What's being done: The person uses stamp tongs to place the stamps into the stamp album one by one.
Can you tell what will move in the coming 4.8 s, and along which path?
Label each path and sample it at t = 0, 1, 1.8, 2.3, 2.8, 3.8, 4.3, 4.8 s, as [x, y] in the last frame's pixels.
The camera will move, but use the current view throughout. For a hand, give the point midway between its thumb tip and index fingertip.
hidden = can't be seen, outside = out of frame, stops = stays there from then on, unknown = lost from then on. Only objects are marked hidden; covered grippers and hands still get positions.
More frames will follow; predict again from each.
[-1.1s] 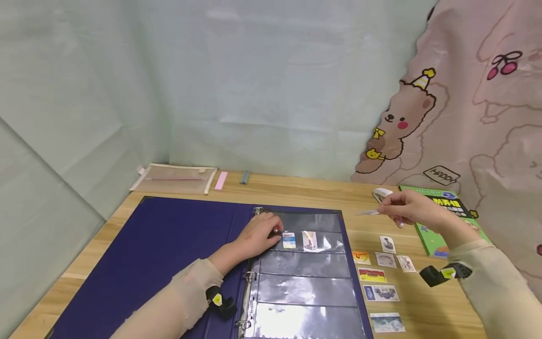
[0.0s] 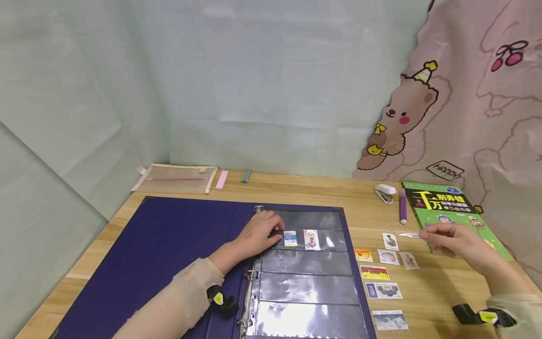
metal stamp tongs: [412, 235] [422, 243] [418, 242] [416, 243] [415, 242] [415, 230] [406, 223] [390, 219]
white stamp with gray portrait: [390, 241] [390, 241] [390, 241] [390, 241] [389, 241] [387, 230] [378, 224] [362, 220]
right hand: [415, 237] [424, 244] [418, 243] [415, 243] [414, 241] [414, 228] [404, 221] [388, 217]

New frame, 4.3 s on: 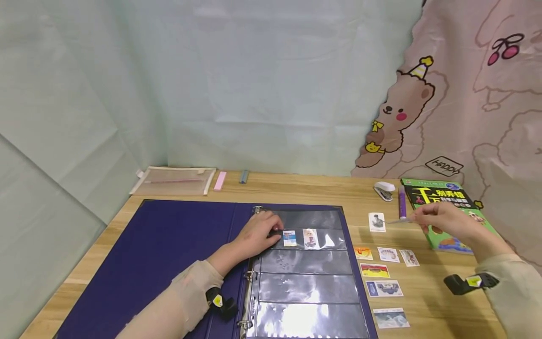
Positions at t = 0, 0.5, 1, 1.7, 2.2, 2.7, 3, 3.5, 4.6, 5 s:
metal stamp tongs: [406, 220] [389, 216] [370, 212] [355, 213] [350, 215] [348, 221] [347, 222] [345, 221] [341, 214] [340, 217]
white stamp with gray portrait: [377, 222] [361, 218] [343, 215] [330, 215] [327, 219] [328, 226] [328, 228] [327, 232] stops
right hand: [403, 219] [387, 215] [368, 211] [352, 212] [347, 214] [347, 218] [346, 218] [344, 217] [340, 210] [339, 213]

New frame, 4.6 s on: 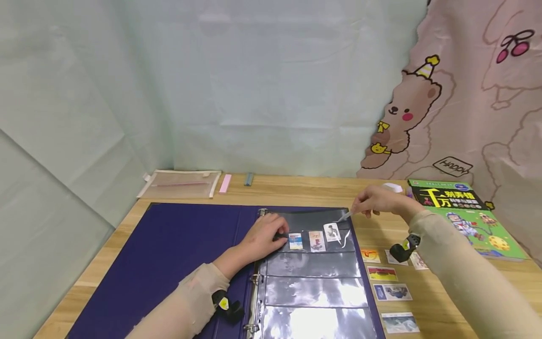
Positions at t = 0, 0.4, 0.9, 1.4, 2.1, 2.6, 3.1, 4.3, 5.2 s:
metal stamp tongs: [346, 216] [346, 219] [346, 222] [346, 220] [354, 217] [370, 215] [388, 227] [397, 244] [396, 248]
left hand: [278, 237] [277, 236] [277, 234] [277, 235] [278, 237] [283, 240] [283, 259] [278, 263] [280, 262]
right hand: [346, 212] [345, 215] [344, 218] [344, 216] [355, 217] [371, 216] [391, 228] [400, 248] [397, 250]

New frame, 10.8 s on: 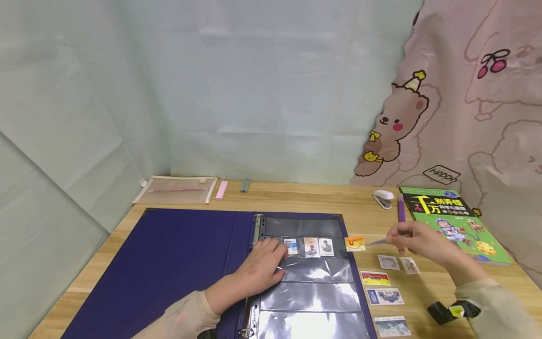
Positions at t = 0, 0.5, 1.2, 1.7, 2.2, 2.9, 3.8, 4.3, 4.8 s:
metal stamp tongs: [381, 241] [353, 238] [322, 243] [316, 250] [315, 253] [320, 247] [321, 249] [330, 244] [354, 240]
orange and yellow stamp: [355, 243] [328, 242] [299, 249] [295, 260] stops
right hand: [380, 241] [353, 238] [321, 244] [313, 250] [314, 252] [322, 245] [321, 247] [331, 242] [355, 238]

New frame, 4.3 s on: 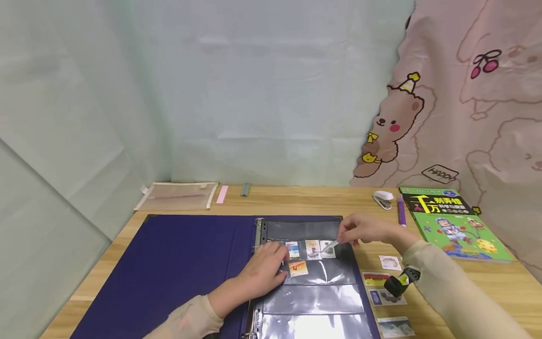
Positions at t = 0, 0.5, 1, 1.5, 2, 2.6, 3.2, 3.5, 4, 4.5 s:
metal stamp tongs: [331, 245] [355, 240] [383, 242] [412, 253] [424, 256] [424, 260] [421, 260] [419, 260] stops
right hand: [332, 243] [356, 238] [384, 242] [415, 252] [427, 257] [427, 260] [423, 260] [422, 260] [419, 258] [416, 257]

